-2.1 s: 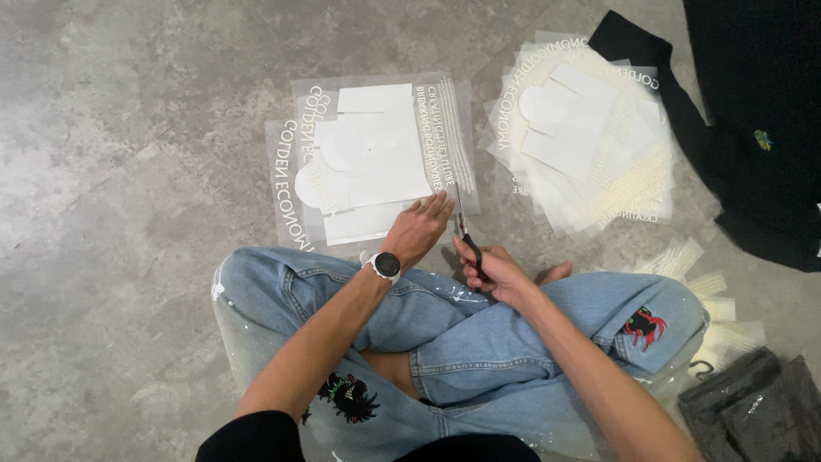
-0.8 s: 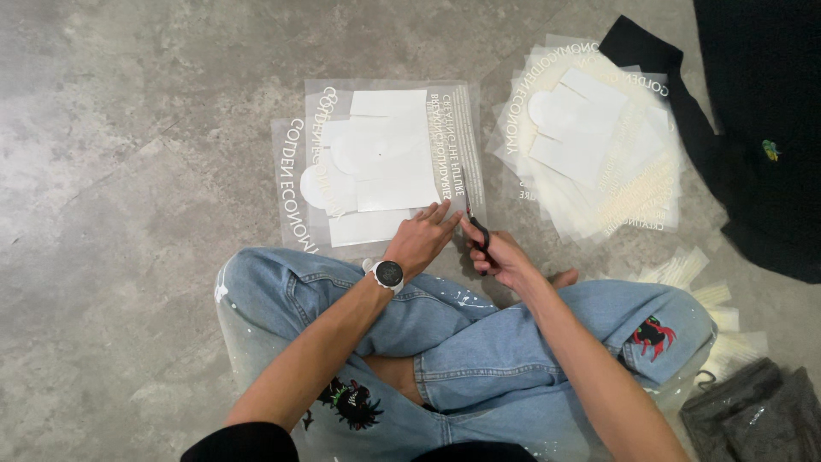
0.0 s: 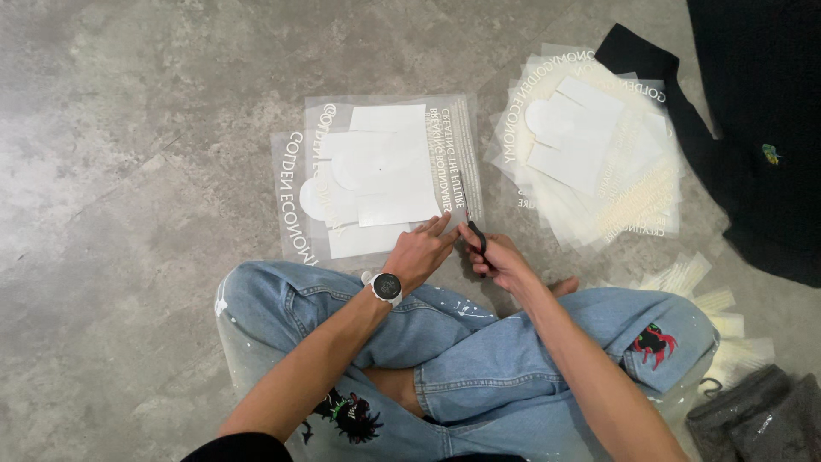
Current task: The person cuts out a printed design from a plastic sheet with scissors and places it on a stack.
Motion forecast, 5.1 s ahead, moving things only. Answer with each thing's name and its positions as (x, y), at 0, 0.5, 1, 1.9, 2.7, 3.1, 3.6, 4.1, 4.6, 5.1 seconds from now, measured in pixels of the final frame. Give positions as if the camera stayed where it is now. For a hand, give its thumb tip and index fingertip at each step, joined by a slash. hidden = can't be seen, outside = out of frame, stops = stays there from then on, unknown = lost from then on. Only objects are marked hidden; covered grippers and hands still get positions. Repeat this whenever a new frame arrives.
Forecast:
black-handled scissors: (470, 222) (469, 209) (471, 200) (472, 187) (478, 184) (485, 180) (485, 181) (488, 177) (525, 186) (503, 198)
clear sheet with white print: (391, 178) (393, 181) (395, 184) (396, 185) (400, 179) (408, 190) (407, 190) (410, 197) (392, 171) (389, 177)
left hand: (450, 244)/(462, 229) (454, 245)/(467, 229) (454, 245)/(469, 230) (458, 248)/(472, 233) (464, 256)/(476, 245) (470, 269)/(484, 260) (469, 270)/(481, 261) (469, 283)/(480, 274) (446, 239)/(443, 223) (417, 203)/(415, 206)
right hand: (456, 222)/(465, 246) (455, 205)/(458, 232) (456, 198)/(471, 224) (455, 182)/(471, 207) (461, 178)/(477, 203) (464, 169)/(476, 198) (467, 173)/(480, 200) (471, 169)/(483, 196) (500, 204)/(522, 212) (503, 223)/(516, 217)

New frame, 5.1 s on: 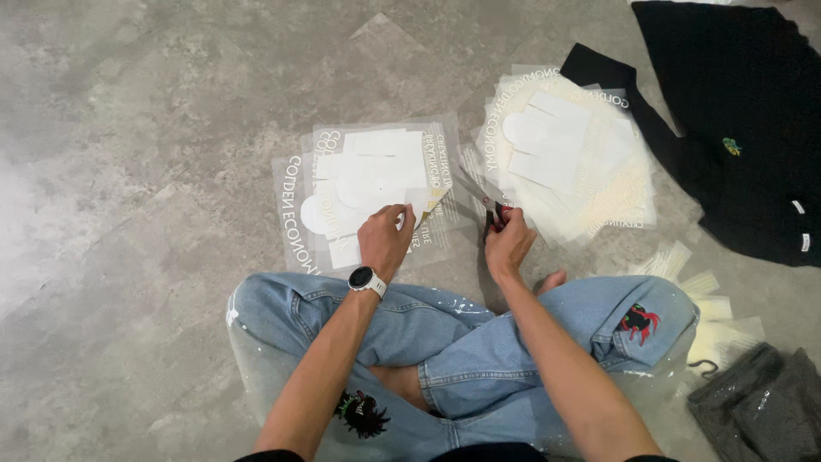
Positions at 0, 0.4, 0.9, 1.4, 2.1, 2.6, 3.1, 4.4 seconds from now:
black-handled scissors: (490, 203) (477, 208) (739, 194) (767, 244) (482, 188) (628, 211) (664, 200) (467, 209)
clear sheet with white print: (384, 189) (385, 188) (388, 185) (395, 183) (400, 196) (585, 168) stops
plastic strip with fine print: (476, 186) (481, 188) (705, 175) (692, 295) hidden hidden hidden hidden
left hand: (411, 208)/(409, 212) (407, 206)/(407, 209) (423, 203)/(423, 206) (443, 221)/(442, 220) (453, 246)/(451, 238) (432, 253)/(417, 207) (427, 249)/(411, 204) (434, 226)/(419, 202)
right hand: (492, 226)/(504, 219) (488, 227)/(498, 219) (731, 209)/(761, 208) (723, 241)/(716, 252) (461, 206)/(473, 208) (587, 207)/(597, 217) (627, 194)/(623, 201) (445, 234)/(452, 226)

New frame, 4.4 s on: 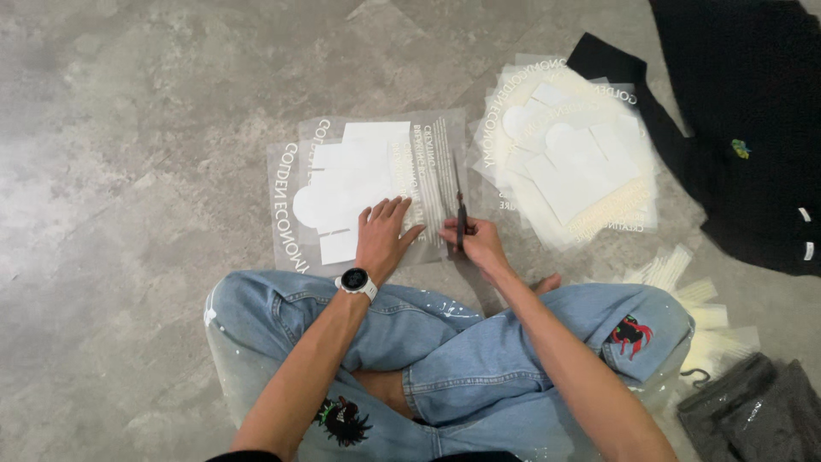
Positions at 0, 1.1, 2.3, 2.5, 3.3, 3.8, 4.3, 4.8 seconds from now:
black-handled scissors: (460, 208) (485, 184) (440, 268) (443, 269) (442, 264) stops
left hand: (424, 226)/(410, 199) (412, 246)/(412, 223) (418, 232)/(425, 226) (417, 232)/(422, 228) (421, 239)/(424, 235) (422, 241)/(420, 240) (422, 241)/(422, 238) (427, 245)/(425, 246)
right hand: (437, 234)/(445, 224) (462, 212)/(465, 205) (424, 281)/(428, 302) (426, 281)/(429, 302) (429, 278)/(433, 298) (426, 275)/(433, 298) (426, 275)/(434, 301) (425, 267)/(432, 294)

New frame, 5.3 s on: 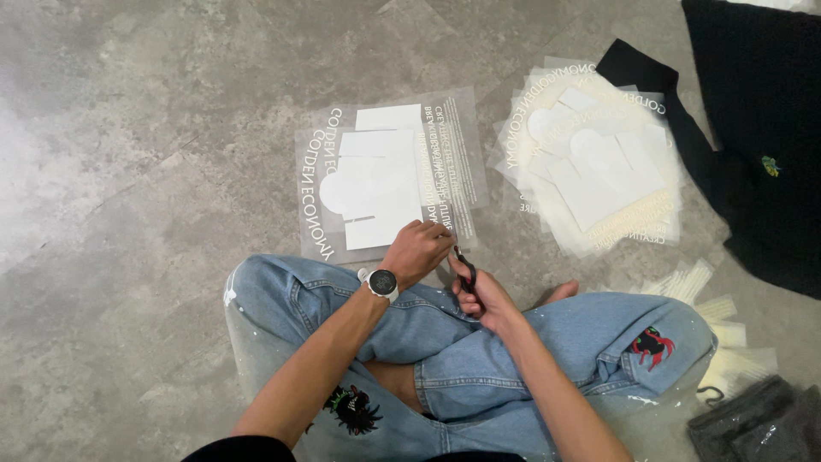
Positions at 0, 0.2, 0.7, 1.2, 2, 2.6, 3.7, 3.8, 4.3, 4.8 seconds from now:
black-handled scissors: (458, 254) (457, 255) (457, 251) (460, 247) (462, 238) (463, 229) (464, 223) (463, 223) (467, 215) (469, 210)
clear sheet with white print: (384, 189) (383, 189) (384, 190) (386, 192) (391, 194) (393, 192) (395, 195) (395, 195) (398, 198) (402, 198)
left hand: (452, 247)/(449, 246) (451, 247)/(450, 246) (438, 250)/(441, 215) (439, 249)/(454, 220) (432, 249)/(458, 221) (434, 250)/(456, 225) (440, 255)/(458, 233) (442, 256)/(456, 235) (450, 260)/(465, 232) (450, 259)/(466, 232)
right hand: (447, 252)/(449, 285) (447, 255)/(450, 286) (446, 254)/(451, 285) (447, 243)/(450, 275) (455, 231)/(457, 269) (450, 219)/(454, 257) (449, 218)/(455, 249) (449, 219)/(455, 249) (452, 212)/(465, 238) (454, 217)/(463, 230)

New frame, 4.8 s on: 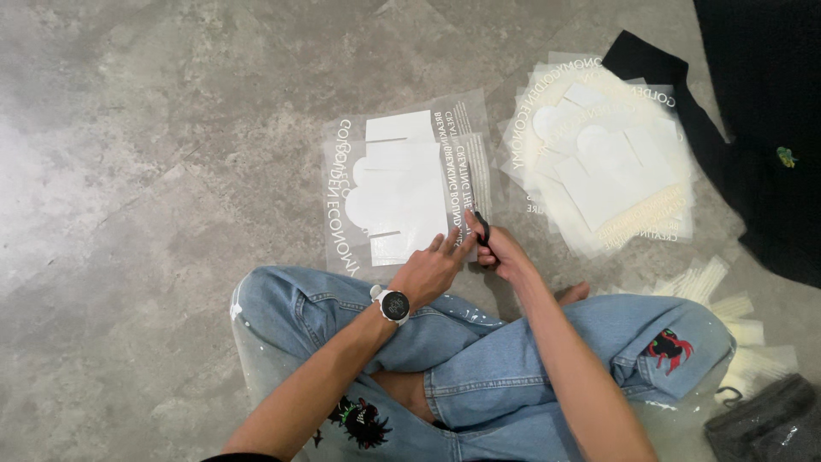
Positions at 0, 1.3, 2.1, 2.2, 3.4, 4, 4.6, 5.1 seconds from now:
black-handled scissors: (476, 213) (482, 207) (491, 197) (492, 195) (496, 195) (505, 189) (503, 212) (764, 192)
clear sheet with white print: (408, 203) (415, 212) (421, 217) (422, 217) (424, 222) (399, 204) (390, 198) (390, 198)
plastic strip with fine print: (477, 193) (477, 193) (477, 193) (477, 193) (477, 193) (477, 193) (540, 221) (704, 186)
left hand: (458, 263)/(473, 235) (463, 270)/(481, 245) (468, 280)/(489, 253) (469, 283)/(490, 255) (471, 286)/(493, 263) (455, 271)/(446, 230) (445, 269)/(436, 225) (441, 261)/(436, 222)
right hand: (461, 220)/(470, 233) (465, 198)/(476, 230) (480, 186)/(483, 222) (482, 184)/(482, 219) (486, 189)/(484, 223) (477, 196)/(480, 213) (500, 225)/(511, 230) (687, 189)/(713, 186)

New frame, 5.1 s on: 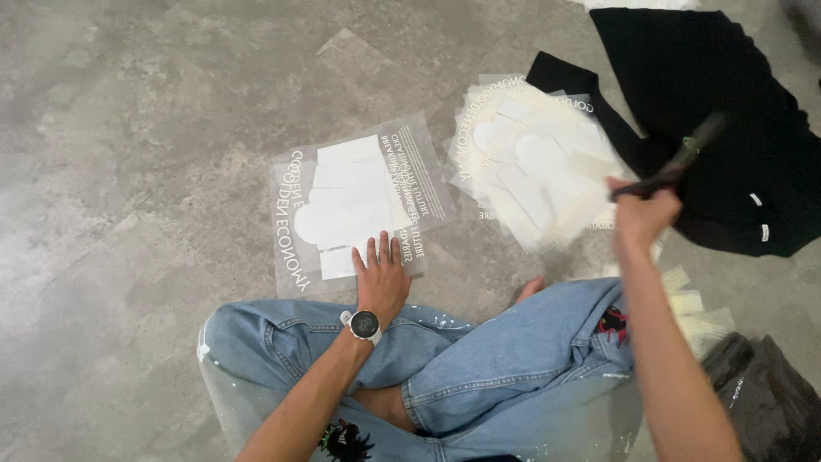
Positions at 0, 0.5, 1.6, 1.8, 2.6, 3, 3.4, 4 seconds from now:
black-handled scissors: (670, 173) (695, 277) (468, 170) (568, 156) (500, 227) (432, 282) (442, 279) (450, 276)
clear sheet with white print: (348, 221) (348, 221) (395, 206) (492, 157) (529, 171) stops
clear sheet with white print: (359, 184) (359, 184) (359, 184) (359, 184) (359, 184) (343, 203) stops
plastic strip with fine print: (600, 171) (674, 290) hidden hidden hidden hidden hidden hidden
left hand: (405, 274)/(395, 238) (402, 263)/(394, 231) (432, 274)/(423, 225) (415, 266)/(410, 221) (402, 254)/(394, 221) (395, 252)/(378, 226) (402, 261)/(406, 240) (407, 272)/(405, 267)
right hand: (610, 178)/(630, 173) (671, 303)/(681, 308) (449, 189)/(456, 193) (539, 171)/(542, 172) (485, 229)/(494, 240) (425, 291)/(437, 315) (435, 286)/(445, 308) (442, 285)/(451, 305)

